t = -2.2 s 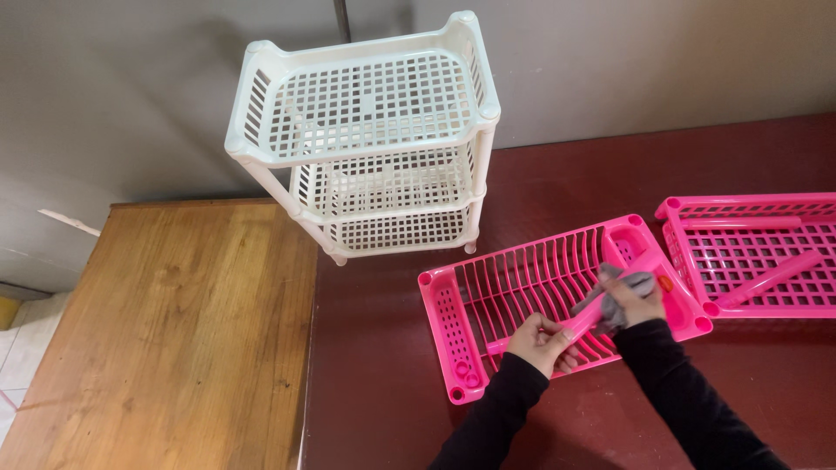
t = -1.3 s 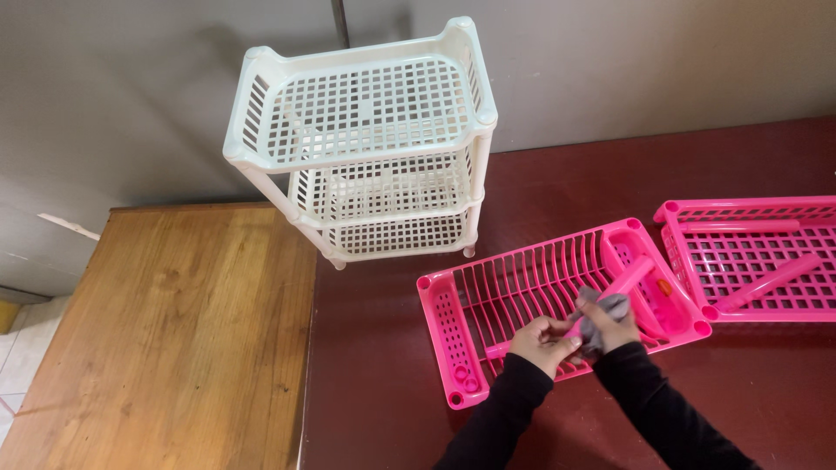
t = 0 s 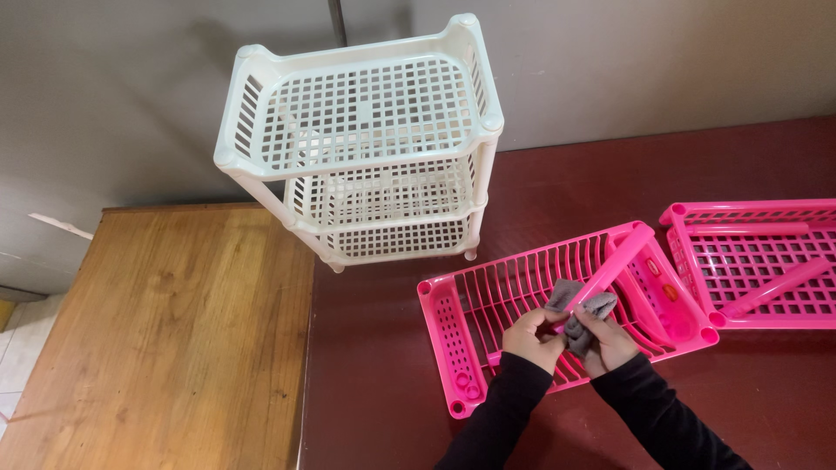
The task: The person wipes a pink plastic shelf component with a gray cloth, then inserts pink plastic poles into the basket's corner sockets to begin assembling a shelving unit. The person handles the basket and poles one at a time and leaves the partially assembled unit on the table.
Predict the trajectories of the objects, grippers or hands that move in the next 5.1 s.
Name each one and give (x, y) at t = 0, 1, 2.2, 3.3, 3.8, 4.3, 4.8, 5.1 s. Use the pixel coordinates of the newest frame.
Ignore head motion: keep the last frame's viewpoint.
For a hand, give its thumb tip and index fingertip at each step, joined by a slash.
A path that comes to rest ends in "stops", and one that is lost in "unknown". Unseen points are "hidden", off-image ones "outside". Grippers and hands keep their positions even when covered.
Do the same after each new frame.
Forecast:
gray cloth: (580, 313) (554, 325) (577, 291) (564, 319) (540, 330) (544, 334) (538, 338) (558, 331)
pink plastic pole: (604, 277) (569, 302) (558, 310) (564, 318) (567, 314) (575, 326) stops
left hand: (563, 336)/(562, 315) (544, 343)/(537, 327) (541, 347)/(523, 337) (528, 341)/(517, 335) (527, 341)/(520, 327) (530, 346)/(525, 333) (528, 350)/(518, 330) (530, 351)/(516, 330)
right hand: (586, 309)/(574, 305) (576, 359)/(553, 315) (586, 318)/(568, 284) (577, 345)/(558, 305) (557, 358)/(542, 316) (557, 359)/(545, 317) (557, 354)/(542, 318) (574, 350)/(551, 311)

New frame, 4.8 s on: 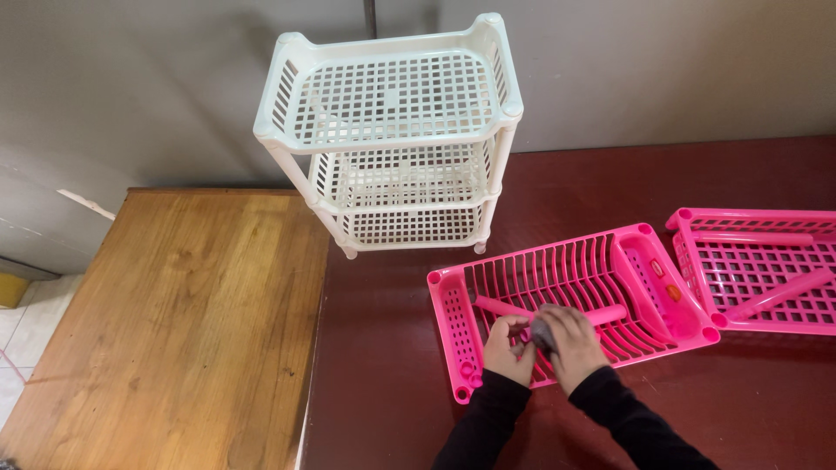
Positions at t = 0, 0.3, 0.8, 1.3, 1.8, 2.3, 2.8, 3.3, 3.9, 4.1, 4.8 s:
gray cloth: (542, 333) (562, 327) (591, 318) (557, 335) (542, 337) (557, 330) (593, 322) (585, 330) (621, 315) (675, 310) outside
pink plastic pole: (575, 322) (574, 322) (575, 325) (579, 323) (582, 325) (580, 326) (570, 327) (575, 334) (584, 320) (616, 314) (792, 303)
left hand: (532, 344)/(523, 324) (534, 345)/(521, 324) (539, 336)/(536, 329) (539, 343)/(531, 333) (532, 336)/(526, 324) (529, 335)/(525, 323) (534, 336)/(525, 325) (544, 344)/(534, 333) (547, 324)/(536, 319) (575, 314)/(565, 310) (729, 310)/(731, 294)
right hand: (560, 350)/(547, 313) (577, 346)/(556, 308) (599, 328)/(585, 302) (572, 356)/(555, 317) (560, 360)/(542, 318) (568, 350)/(556, 312) (599, 336)/(584, 300) (589, 345)/(573, 317) (621, 329)/(617, 298) (676, 321)/(677, 292) outside

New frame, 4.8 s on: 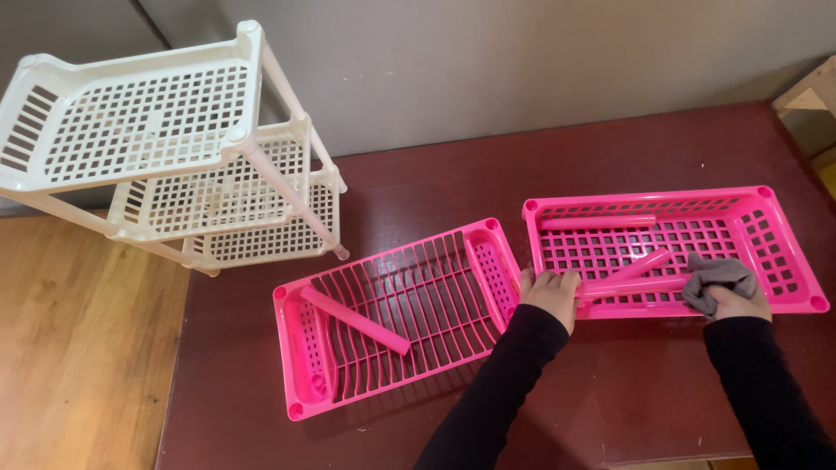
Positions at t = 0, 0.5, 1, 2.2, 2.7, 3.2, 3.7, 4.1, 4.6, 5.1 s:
gray cloth: (716, 281) (710, 272) (537, 291) (424, 313) (478, 309) (426, 301) (424, 302) (384, 331) (388, 327) (389, 326)
pink plastic pole: (355, 320) (355, 320) (356, 324) (396, 285) (417, 302) (393, 321) (389, 308) stops
left hand: (573, 299)/(572, 283) (556, 303)/(558, 282) (386, 307)/(388, 284) (375, 326)/(365, 295) (397, 338)/(391, 326) (389, 340)/(381, 329) (385, 336)/(373, 329) stops
right hand: (703, 285)/(702, 275) (697, 281)/(705, 267) (537, 300)/(535, 277) (411, 317)/(420, 293) (479, 298)/(480, 297) (422, 306)/(432, 285) (435, 328)/(424, 285) (398, 354)/(378, 318) (405, 347)/(381, 313) (408, 343)/(381, 311)

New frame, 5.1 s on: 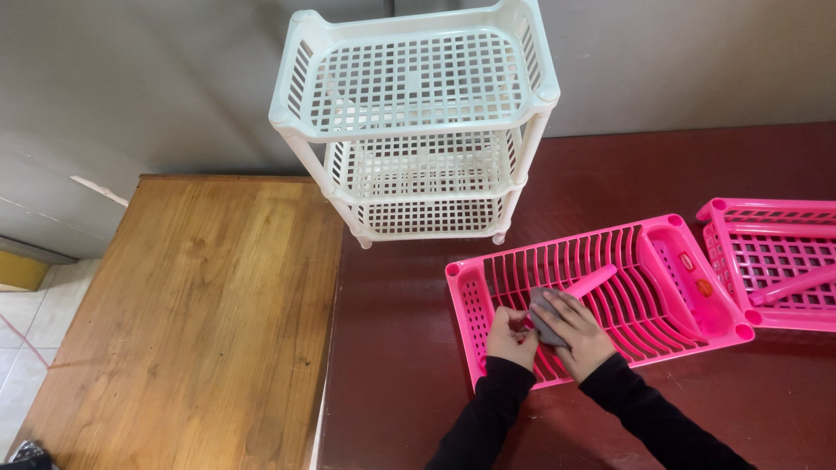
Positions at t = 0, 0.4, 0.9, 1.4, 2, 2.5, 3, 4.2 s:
gray cloth: (547, 317) (586, 295) (597, 294) (555, 310) (554, 319) (544, 328) (554, 316) (558, 317)
right hand: (565, 337)/(544, 301) (596, 312)/(579, 276) (608, 310)/(588, 271) (563, 330)/(547, 289) (566, 336)/(548, 296) (557, 345)/(537, 307) (570, 332)/(551, 296) (572, 330)/(556, 295)

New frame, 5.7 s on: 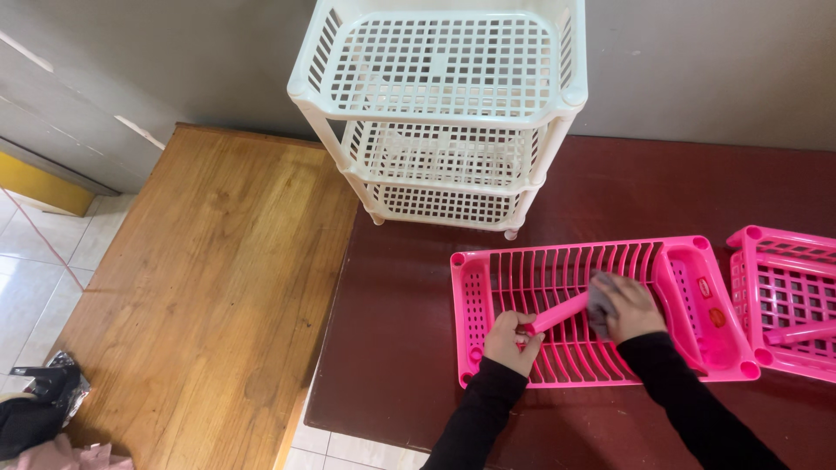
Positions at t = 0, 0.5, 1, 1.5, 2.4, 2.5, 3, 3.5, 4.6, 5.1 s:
gray cloth: (601, 300) (563, 319) (545, 328) (567, 313) (586, 313) (610, 304) (583, 315) (557, 324) stops
right hand: (605, 311)/(591, 276) (569, 338)/(560, 298) (554, 347)/(543, 307) (580, 330)/(568, 292) (598, 323)/(583, 284) (617, 313)/(603, 274) (591, 318)/(577, 283) (568, 338)/(555, 298) (572, 341)/(554, 304) (563, 344)/(552, 304)

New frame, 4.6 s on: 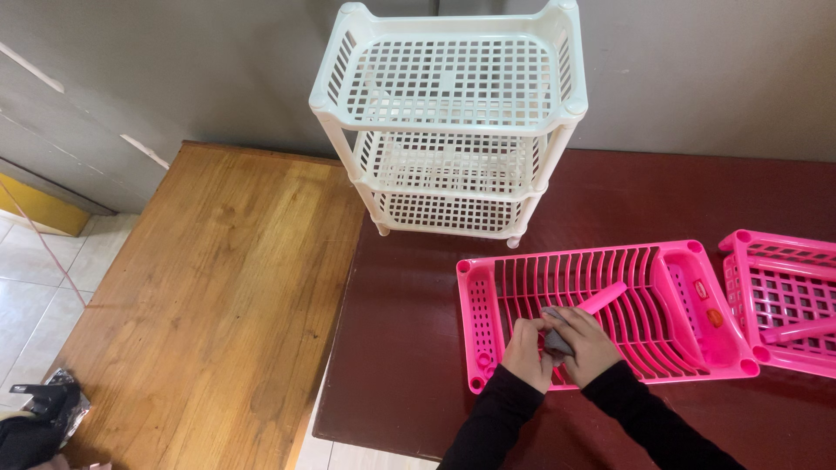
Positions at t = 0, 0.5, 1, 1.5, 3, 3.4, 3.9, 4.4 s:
gray cloth: (556, 339) (554, 334) (585, 320) (599, 318) (550, 336) (591, 324) (585, 327) (569, 324)
left hand: (546, 351)/(546, 326) (545, 350)/(543, 323) (546, 346)/(544, 326) (543, 343)/(535, 318) (542, 347)/(536, 320) (549, 348)/(538, 320) (549, 351)/(540, 317) (546, 347)/(529, 312)
right hand: (574, 347)/(555, 311) (566, 351)/(553, 311) (595, 328)/(589, 291) (610, 318)/(603, 283) (561, 356)/(547, 312) (607, 322)/(585, 288) (595, 327)/(574, 296) (571, 350)/(555, 307)

